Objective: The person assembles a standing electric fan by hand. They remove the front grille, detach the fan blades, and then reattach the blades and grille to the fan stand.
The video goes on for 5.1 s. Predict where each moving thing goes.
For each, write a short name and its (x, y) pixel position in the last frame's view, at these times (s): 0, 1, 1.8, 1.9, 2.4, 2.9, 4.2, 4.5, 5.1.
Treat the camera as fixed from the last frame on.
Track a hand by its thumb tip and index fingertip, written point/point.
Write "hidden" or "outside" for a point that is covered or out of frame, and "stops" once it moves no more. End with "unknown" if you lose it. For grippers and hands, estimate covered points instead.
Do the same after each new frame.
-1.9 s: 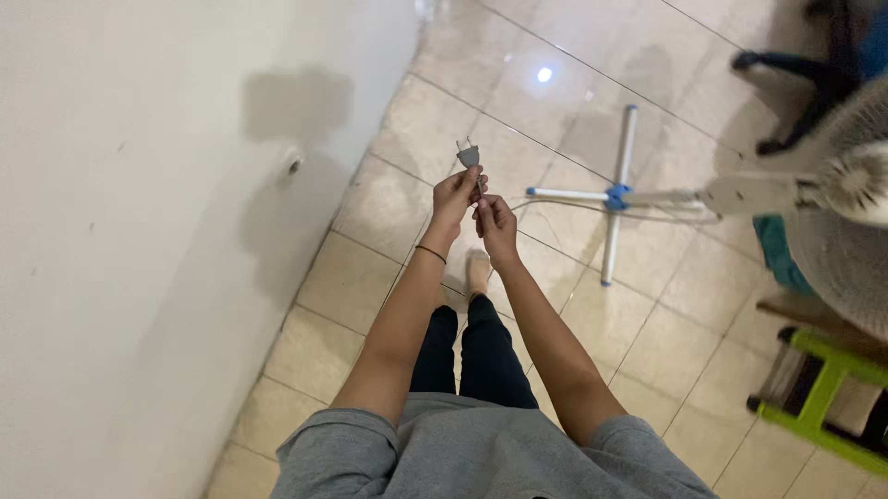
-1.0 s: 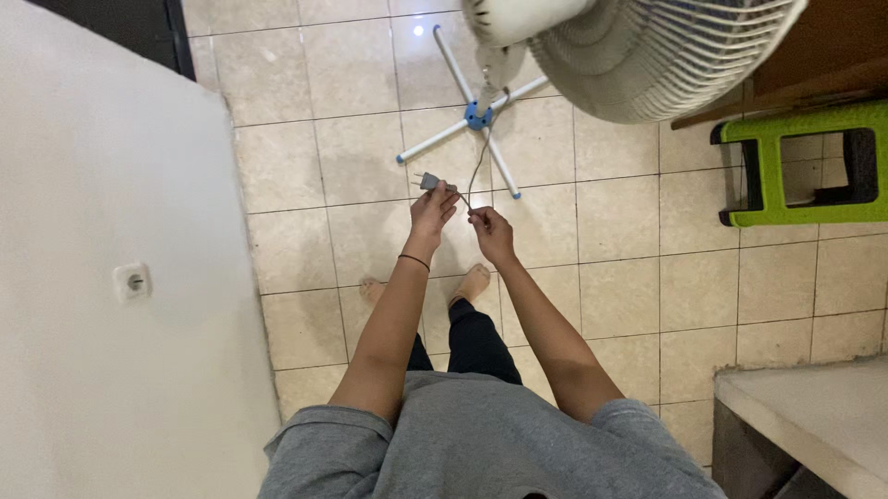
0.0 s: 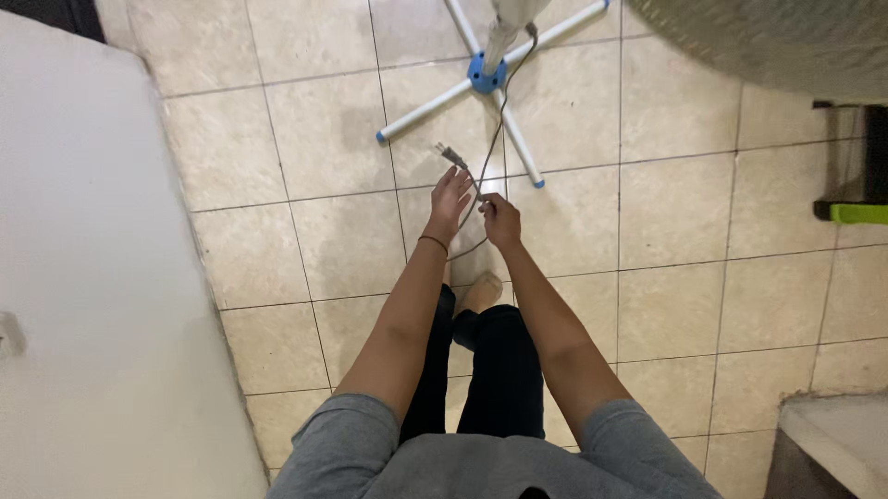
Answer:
grey power plug with cord: (448, 152) (468, 148) (460, 141) stops
left hand: (460, 174)/(455, 168) (505, 215)/(502, 206) (743, 215)/(718, 183) (832, 225)/(795, 190) outside unknown
right hand: (488, 204)/(481, 198) (527, 228)/(524, 219) (773, 204)/(754, 187) (846, 200)/(825, 183) outside unknown

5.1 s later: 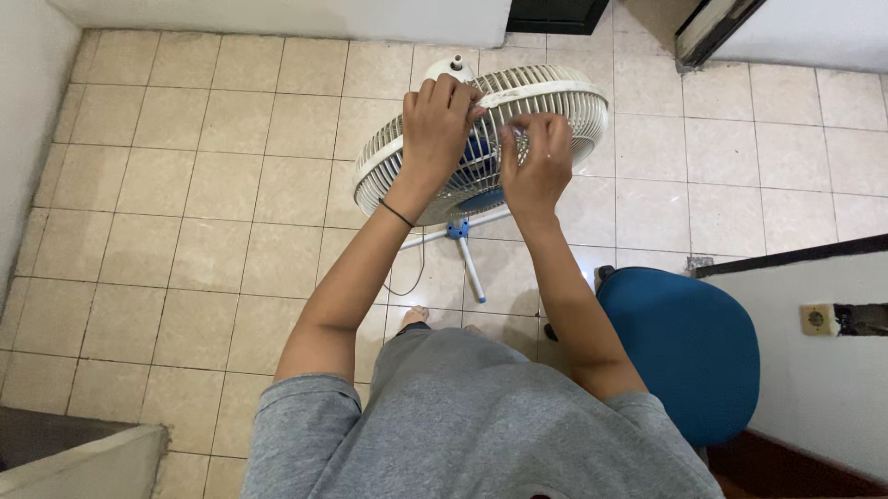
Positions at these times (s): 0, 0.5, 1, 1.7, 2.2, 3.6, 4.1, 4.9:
white front fan grille with blue center: (486, 164) (486, 163) (483, 161) (489, 204) (525, 224) (679, 346) (803, 498) outside
left hand: (485, 110)/(474, 97) (485, 106)/(475, 96) (482, 109)/(474, 94) (471, 120)/(468, 104) (501, 220)/(495, 200) (581, 356)/(584, 348) (652, 382)/(661, 374) outside
right hand: (502, 127)/(514, 124) (493, 136)/(500, 130) (492, 136)/(506, 134) (516, 186)/(525, 184) (548, 215)/(556, 216) (609, 416)/(608, 404) (604, 477)/(617, 461) outside

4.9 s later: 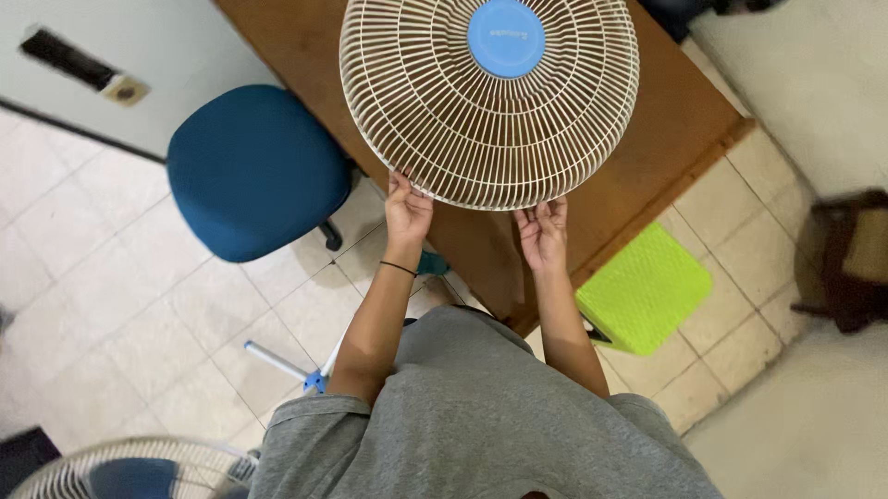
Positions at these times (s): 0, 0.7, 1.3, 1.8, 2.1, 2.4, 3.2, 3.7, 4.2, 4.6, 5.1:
white front fan grille with blue center: (497, 49) (546, 93) (546, 98) (545, 95) (545, 95) (545, 95) (545, 95) hidden hidden hidden hidden
blue three-blade fan propeller: (139, 481) (139, 481) (139, 481) (139, 481) (139, 481) (139, 481) (139, 481) (139, 481) outside outside outside
left hand: (402, 177)/(398, 169) (444, 182)/(444, 181) (441, 181)/(447, 186) (433, 195)/(443, 195) (382, 218)/(395, 211) (308, 295)/(315, 282) outside/(250, 479) outside/(232, 492) outside/(214, 496) outside/(216, 484) outside/(193, 495)
right hand: (542, 204)/(552, 186) (566, 226)/(578, 214) (575, 227)/(571, 221) (540, 225)/(543, 225) (450, 214)/(449, 208) (321, 255)/(316, 251) (214, 483)/(216, 478) outside/(200, 494) outside outside outside

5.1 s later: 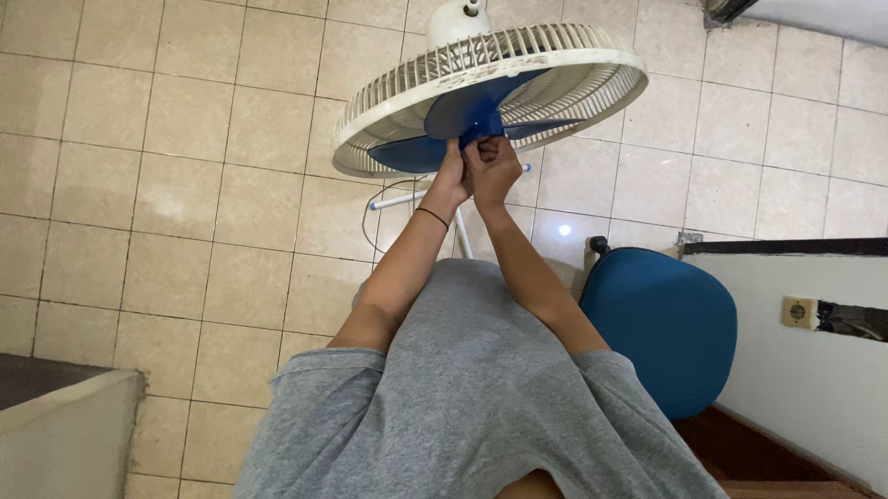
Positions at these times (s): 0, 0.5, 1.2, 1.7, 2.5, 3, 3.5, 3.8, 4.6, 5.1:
right hand: (471, 141)/(482, 143) (472, 142)/(484, 142) (476, 137)/(488, 137) (484, 140)/(483, 145) (478, 144)/(490, 143) (478, 143)/(488, 143) (485, 142)/(482, 146) (481, 145)/(489, 145) (493, 147)/(485, 154) (484, 148)/(488, 148)

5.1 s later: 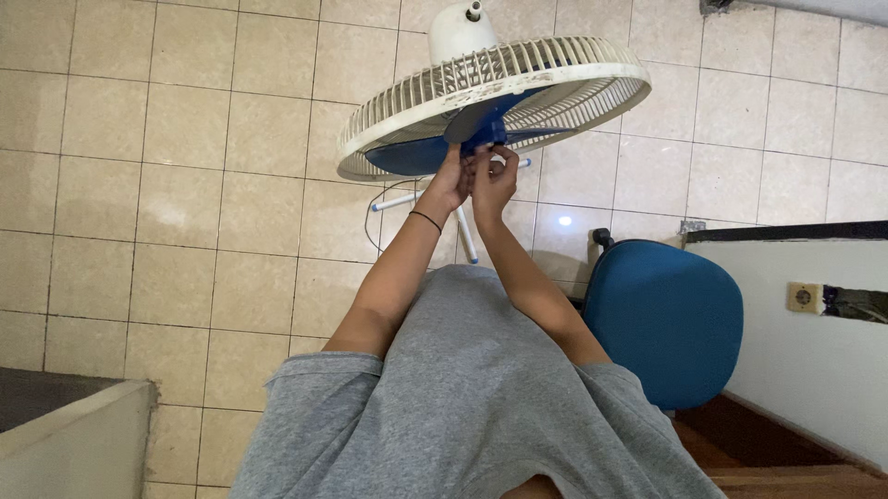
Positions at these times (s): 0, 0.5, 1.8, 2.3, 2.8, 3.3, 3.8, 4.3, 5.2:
small white blade cap nut: (490, 148) (489, 148) (519, 194) (574, 302) (618, 468) outside stops
left hand: (454, 134)/(488, 154) (457, 132)/(492, 149) (447, 153)/(483, 166) (562, 294)/(562, 294) (613, 455)/(608, 445) outside outside (607, 415)/(613, 414) (488, 212)/(494, 202)
right hand: (486, 153)/(490, 153) (480, 149)/(491, 150) (524, 195)/(516, 195) (578, 305)/(572, 301) (618, 479)/(615, 470) outside outside (625, 438)/(625, 439) (499, 213)/(509, 211)

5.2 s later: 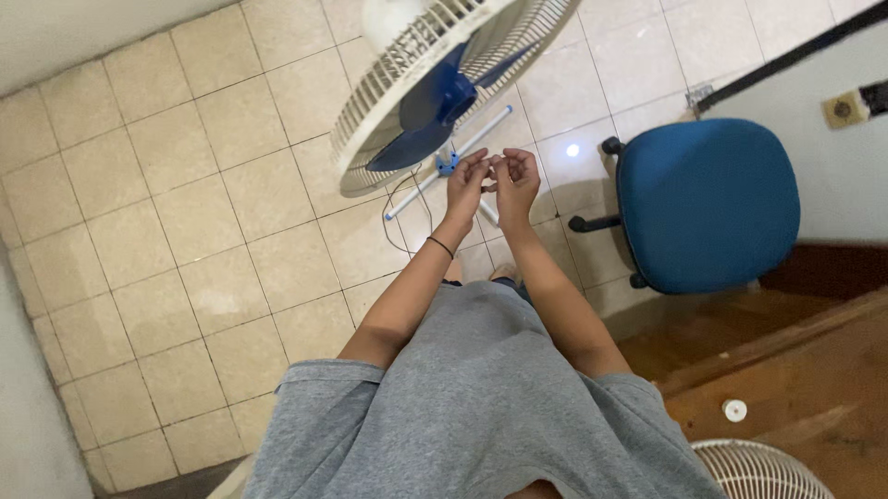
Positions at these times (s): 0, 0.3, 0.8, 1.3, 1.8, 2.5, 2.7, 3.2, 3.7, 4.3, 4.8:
blue three-blade fan propeller: (452, 97) (452, 97) (455, 93) (460, 96) (464, 97) (484, 108) (491, 111) (530, 123) (689, 173) outside outside
left hand: (486, 163)/(488, 152) (450, 138)/(439, 130) (441, 135)/(428, 130) (446, 135)/(436, 131) (470, 141)/(436, 145) (444, 75)/(462, 59) (447, 76)/(466, 60) (535, 141)/(532, 117) (648, 194)/(653, 169) (812, 338)/(842, 316) (799, 372)/(825, 353)
right hand: (496, 158)/(504, 152) (457, 135)/(487, 106) (439, 121)/(481, 82) (446, 123)/(482, 85) (451, 127)/(484, 93) (471, 119)/(490, 107) (472, 127)/(496, 110) (514, 148)/(548, 122) (658, 180)/(722, 163) (866, 330)/outside (887, 392)/outside

